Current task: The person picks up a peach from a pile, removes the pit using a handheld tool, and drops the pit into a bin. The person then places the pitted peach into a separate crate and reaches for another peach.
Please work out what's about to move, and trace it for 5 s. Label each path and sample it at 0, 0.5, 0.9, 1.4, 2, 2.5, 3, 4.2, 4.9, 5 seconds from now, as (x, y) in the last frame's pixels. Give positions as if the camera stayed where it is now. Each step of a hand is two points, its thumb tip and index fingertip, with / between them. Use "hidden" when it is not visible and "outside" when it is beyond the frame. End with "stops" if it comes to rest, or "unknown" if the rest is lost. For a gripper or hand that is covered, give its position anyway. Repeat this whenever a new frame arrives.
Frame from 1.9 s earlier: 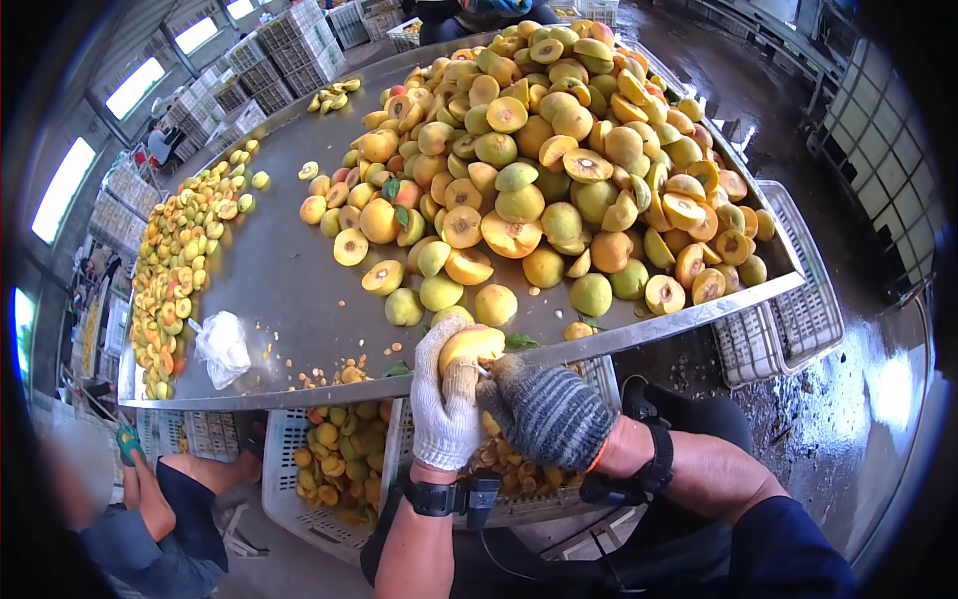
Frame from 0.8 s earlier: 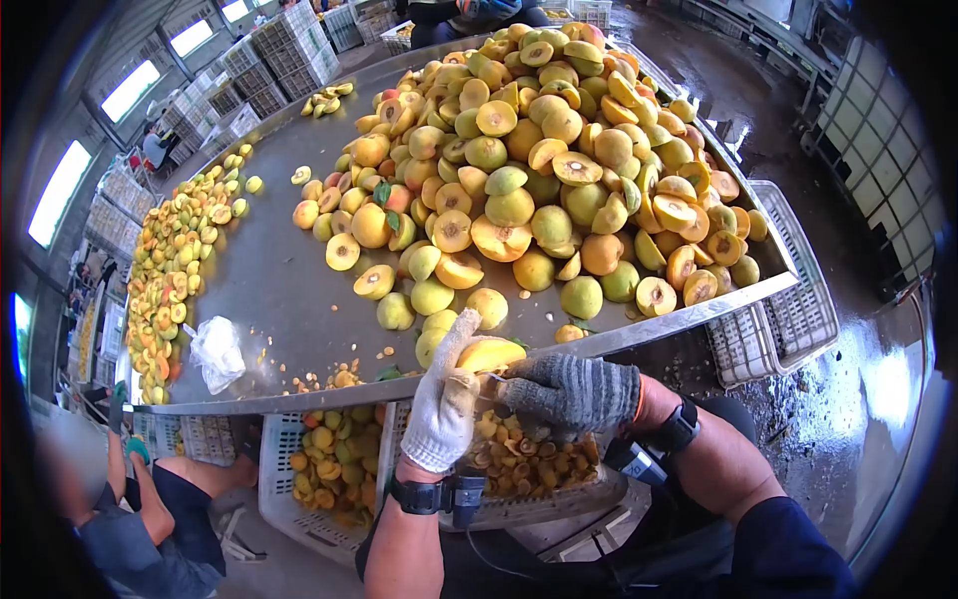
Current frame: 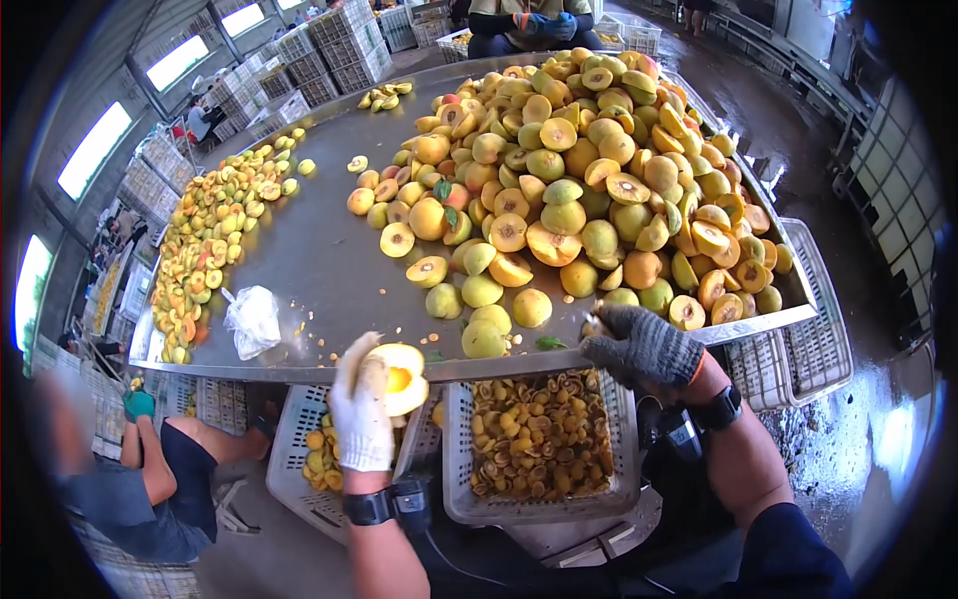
pitting tool with wooden handle: (593, 325) (566, 334) (536, 345) (560, 322) (540, 338) (522, 347) hidden (574, 323) (533, 345) (527, 350)
yellow-green peach half: (531, 308) (521, 308) (505, 381) (519, 349) (483, 340) (496, 340) (497, 346) (507, 349) hidden hidden
left hand: (372, 361)/(376, 343) (350, 365)/(327, 344) (507, 402)/(490, 335) (490, 342)/(520, 332) (442, 330)/(475, 305) (456, 327)/(490, 306) (468, 336)/(488, 316) (523, 353)/(507, 317) (513, 351)/(513, 338) (504, 348)/(508, 337)
right hand: (581, 350)/(583, 338) (523, 323)/(534, 288) (547, 410)/(514, 344) (540, 327)/(535, 347) (538, 353)/(541, 329) (513, 365)/(535, 349) (502, 374)/(527, 360) (532, 345)/(539, 311) (517, 366)/(518, 335) (514, 370)/(514, 342)

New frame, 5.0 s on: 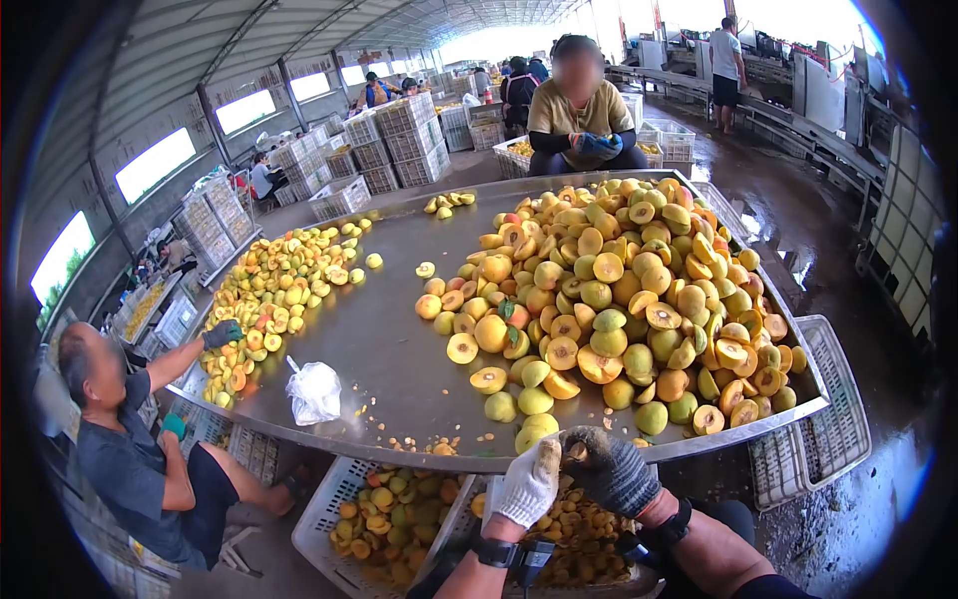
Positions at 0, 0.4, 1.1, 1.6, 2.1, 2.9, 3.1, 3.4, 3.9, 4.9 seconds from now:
pitting tool with wooden handle: (576, 449) (569, 452) (598, 454) (574, 454) hidden hidden hidden (571, 458) (571, 466) (609, 499)
yellow-green peach half: hidden hidden (533, 440) (553, 444) (551, 444) (561, 455) (560, 459) (561, 458) (557, 455) (556, 466)
left hand: (556, 447)/(558, 440) (550, 448)/(555, 451) (504, 422)/(537, 412) (532, 425)/(557, 415) (532, 434)/(548, 419) (557, 439)/(569, 443) (556, 440)/(570, 447) (557, 446)/(566, 438) (562, 465)/(560, 432) (542, 461)/(556, 435)
right hand: (565, 464)/(566, 443) (566, 458)/(563, 447) (592, 474)/(589, 450) (570, 469)/(583, 455) (556, 472)/(570, 458) (578, 488)/(565, 468) (569, 485)/(569, 478) (572, 483)/(568, 473) (585, 501)/(564, 469) (611, 502)/(591, 498)

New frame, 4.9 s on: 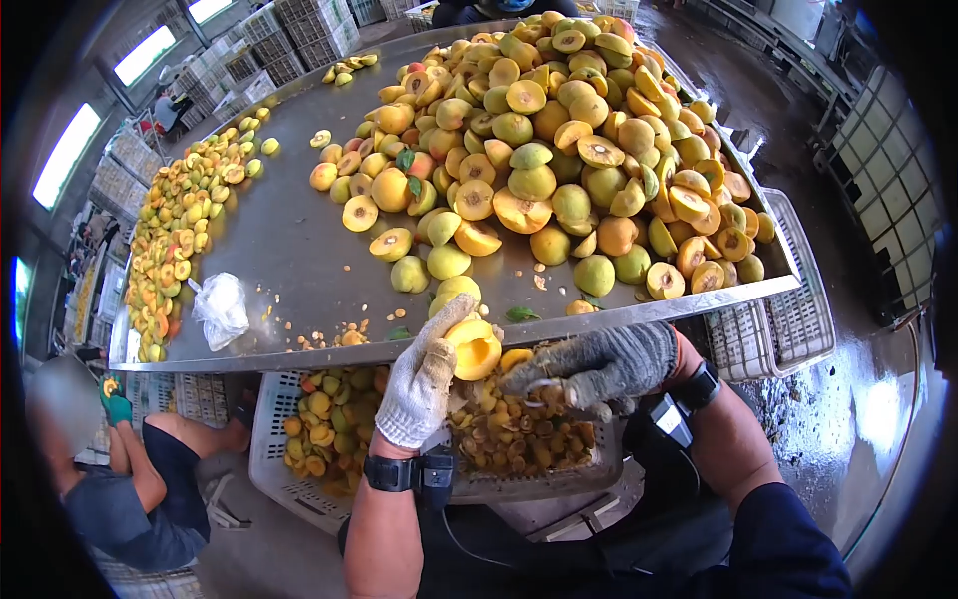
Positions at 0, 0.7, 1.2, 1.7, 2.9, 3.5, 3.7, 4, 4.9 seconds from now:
pitting tool with wooden handle: (548, 392) (507, 259) (473, 210) (556, 273) (478, 340) (484, 340) (490, 330) (486, 333) (499, 332)
yellow-green peach half: (472, 349) (336, 414) hidden hidden hidden hidden hidden hidden hidden
orange-yellow peach half: (477, 240) (477, 240) (462, 241) (434, 338) (456, 338) (466, 335) (468, 319) (464, 322) (476, 323)
left hand: (446, 347)/(467, 306) (308, 387)/(283, 362) (341, 359)/(338, 334) (360, 327)/(433, 292) (406, 309)/(462, 293) (431, 314)/(466, 286) (451, 315)/(463, 281) (457, 310)/(470, 294) (481, 334)/(470, 292)
right hand: (551, 398)/(525, 390) (503, 297)/(511, 265) (461, 258)/(478, 242) (515, 314)/(522, 282) (475, 365)/(493, 348) (486, 351)/(482, 353) (485, 340)/(491, 351) (484, 367)/(495, 348) (494, 355)/(493, 361)

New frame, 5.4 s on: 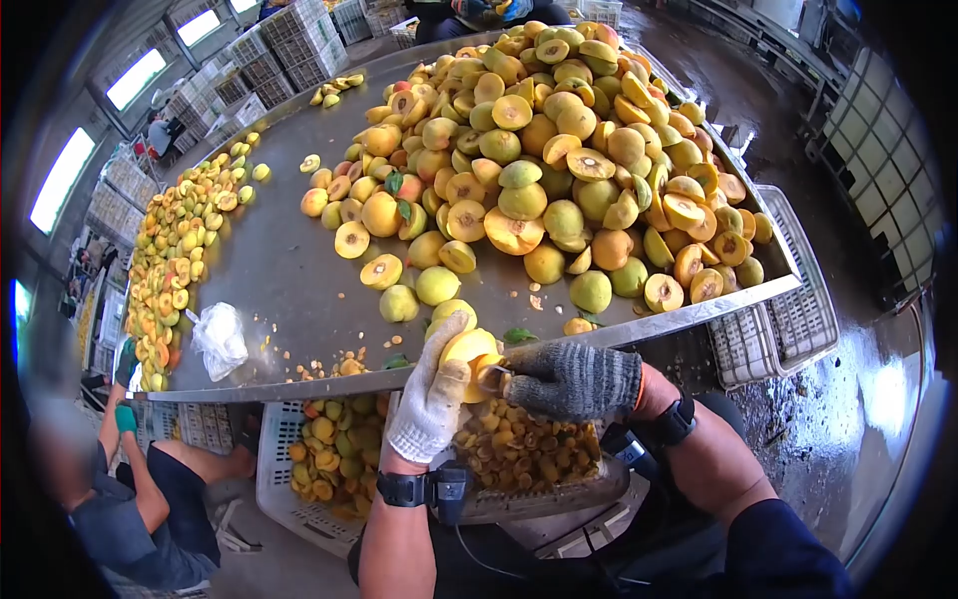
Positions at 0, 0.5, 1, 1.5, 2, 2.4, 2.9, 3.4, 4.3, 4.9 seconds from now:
pitting tool with wooden handle: (501, 379) (525, 380) (403, 288) (485, 328) (518, 333) (497, 354) (474, 357) (477, 355) (483, 352) (495, 368)
orange-yellow peach half: (472, 364) (364, 420) hidden hidden hidden hidden hidden hidden hidden hidden
green peach half: (437, 285) (437, 285) (439, 311) (444, 351) (454, 342) (453, 345) (451, 351) (463, 355) (463, 340) (476, 351)
left hand: (456, 366)/(461, 320) (344, 408)/(362, 377) (315, 396)/(298, 382) (347, 363)/(411, 334) (408, 337)/(442, 308) (401, 336)/(445, 304) (400, 341)/(444, 309) (423, 347)/(457, 324) (463, 356)/(451, 313) (485, 367)/(467, 316)
right hand: (508, 394)/(498, 382) (526, 404)/(532, 376) (416, 300)/(421, 282) (451, 350)/(441, 332) (518, 352)/(512, 325) (492, 378)/(506, 354) (465, 377)/(491, 360) (485, 398)/(472, 381) (485, 359)/(486, 352) (495, 385)/(493, 371)

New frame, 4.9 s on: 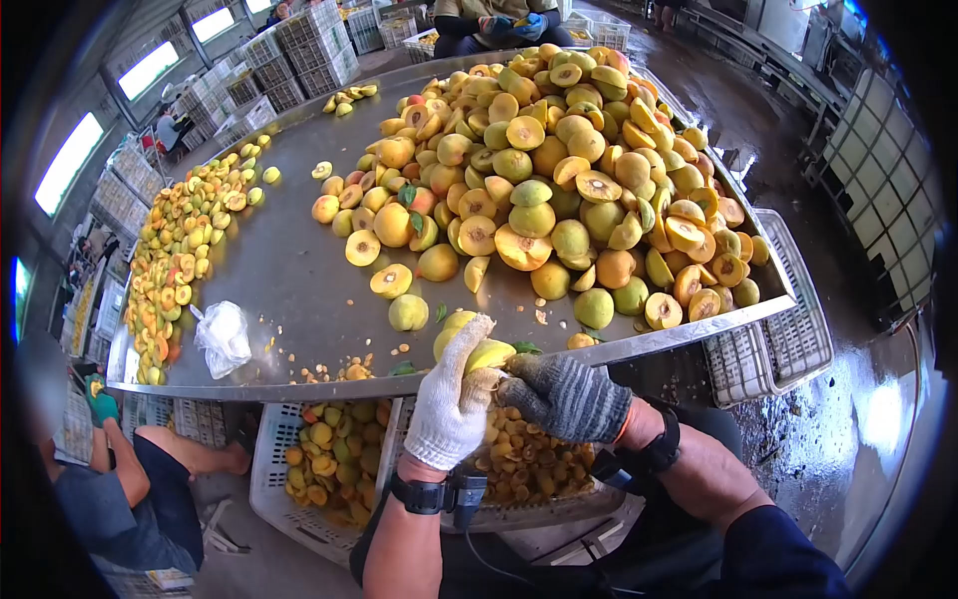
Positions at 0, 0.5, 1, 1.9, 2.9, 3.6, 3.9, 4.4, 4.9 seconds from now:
pitting tool with wooden handle: (504, 376) (524, 396) (529, 388) (382, 286) (520, 352) (490, 357) hidden hidden hidden
green peach half: (488, 358) (468, 368) (432, 395) hidden hidden hidden hidden hidden hidden
green peach half: (407, 311) (407, 311) (407, 311) (383, 301) (470, 351) (468, 351) (472, 347) (491, 357) (482, 359)
left hand: (497, 373)/(481, 325) (432, 364)/(457, 328) (384, 384)/(420, 352) (314, 395)/(306, 374) (425, 339)/(468, 319) (430, 347)/(465, 318) (444, 349)/(466, 318) (477, 345)/(499, 340) (460, 337)/(490, 343)
right hand: (505, 391)/(502, 378) (535, 417)/(511, 390) (538, 414)/(522, 378) (381, 319)/(396, 313) (513, 378)/(529, 363) (481, 382)/(495, 360) (482, 375)/(500, 362) (508, 392)/(510, 375) (489, 395)/(502, 384)

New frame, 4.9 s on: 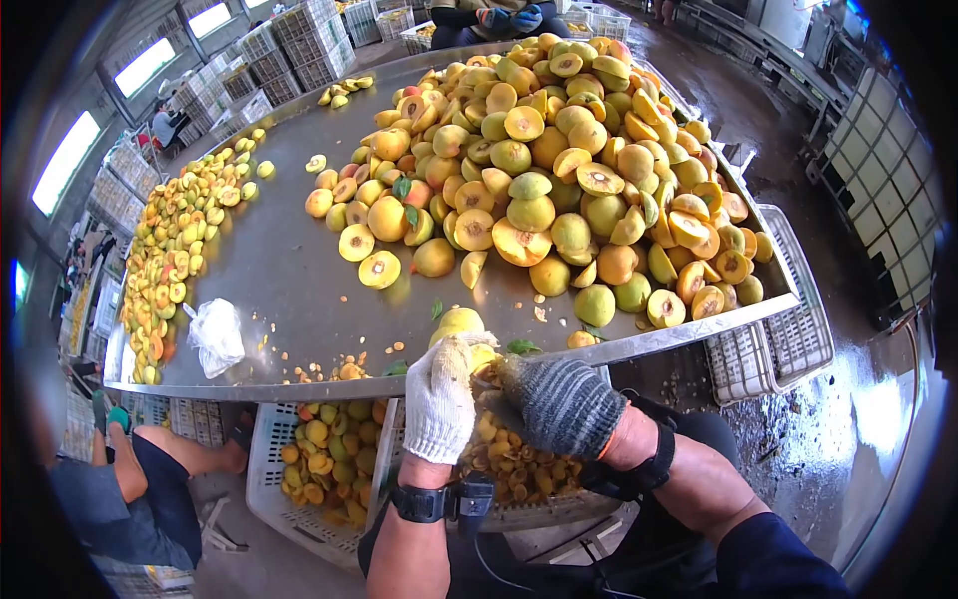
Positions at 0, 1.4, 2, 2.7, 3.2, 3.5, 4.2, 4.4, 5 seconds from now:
pitting tool with wooden handle: hidden (523, 369) (569, 355) (497, 367) (491, 380) (483, 373) (526, 401) (555, 426) (447, 274)
green peach half: (479, 359) (534, 355) (512, 368) (483, 376) (456, 383) (466, 375) (465, 377) (452, 406) hidden
left hand: (455, 338)/(487, 343) (513, 377)/(505, 328) (492, 379)/(486, 329) (505, 406)/(499, 350) (437, 379)/(446, 344) (448, 377)/(451, 342) (440, 376)/(448, 345) (457, 404)/(452, 363) (307, 432)/(284, 406)
right hand: (486, 399)/(499, 386) (533, 407)/(514, 387) (573, 369)/(556, 373) (510, 393)/(503, 353) (508, 414)/(497, 390) (500, 416)/(484, 389) (538, 416)/(522, 388) (559, 445)/(555, 422) (468, 289)/(461, 275)

